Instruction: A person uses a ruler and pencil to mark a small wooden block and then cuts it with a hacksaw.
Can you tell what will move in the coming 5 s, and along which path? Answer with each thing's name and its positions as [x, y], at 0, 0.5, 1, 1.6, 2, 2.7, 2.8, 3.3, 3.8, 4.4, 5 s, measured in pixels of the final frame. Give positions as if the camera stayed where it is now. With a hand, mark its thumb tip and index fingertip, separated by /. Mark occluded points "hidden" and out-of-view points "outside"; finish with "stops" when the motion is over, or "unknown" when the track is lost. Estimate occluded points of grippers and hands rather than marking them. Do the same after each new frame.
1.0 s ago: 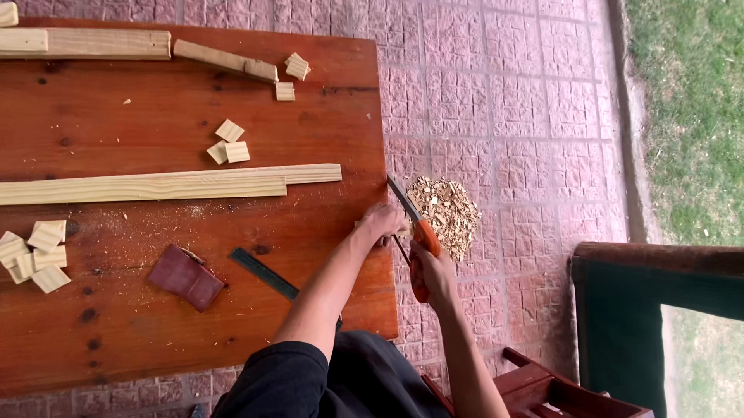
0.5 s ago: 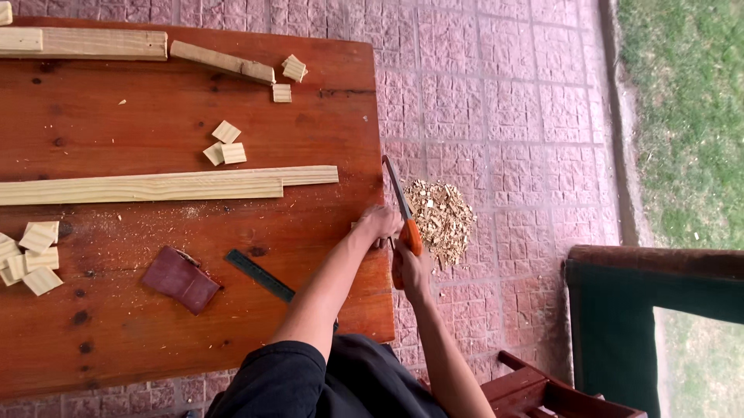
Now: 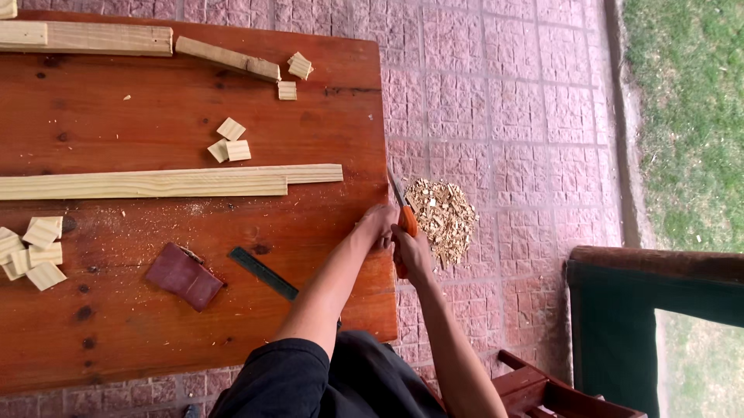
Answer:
hacksaw with orange handle: [405, 216] [407, 220] [404, 211] [407, 216] [406, 218] [410, 220] [409, 221] [412, 220] [448, 241] [407, 231] [375, 197]
small rectangular wooden block: hidden hidden hidden hidden hidden hidden hidden [382, 227] [379, 230] [372, 240] [328, 253]
left hand: [395, 241]/[391, 235] [392, 246]/[388, 239] [392, 245]/[390, 239] [398, 237]/[393, 236] [395, 238]/[393, 242] [394, 239]/[388, 238] [395, 245]/[391, 237] [397, 227]/[391, 228] [406, 229]/[399, 229] [360, 250]/[362, 232] [311, 264]/[315, 245]
right hand: [396, 228]/[394, 242] [400, 231]/[398, 244] [394, 213]/[395, 227] [401, 220]/[402, 233] [398, 220]/[397, 233] [401, 225]/[401, 239] [400, 229]/[401, 242] [407, 228]/[405, 245] [442, 257]/[440, 275] [407, 288]/[413, 281] [357, 268]/[371, 250]

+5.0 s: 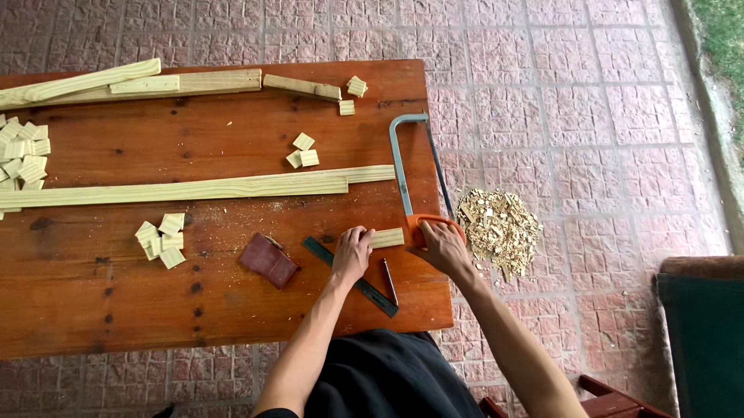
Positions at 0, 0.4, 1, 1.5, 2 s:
hacksaw with orange handle: [423, 183] [409, 169] stops
small rectangular wooden block: [384, 238] [370, 245] stops
dark metal ruler: [351, 278] [351, 278] [350, 277] [398, 273] [422, 264]
left hand: [369, 248]/[372, 232] [354, 257]/[357, 238] [321, 269]/[324, 259] [358, 277]/[358, 269] [368, 252]/[365, 250]
right hand: [410, 249]/[422, 233] [395, 232]/[402, 215] [374, 271]/[385, 271] [385, 271]/[388, 261] [405, 266]/[412, 260]

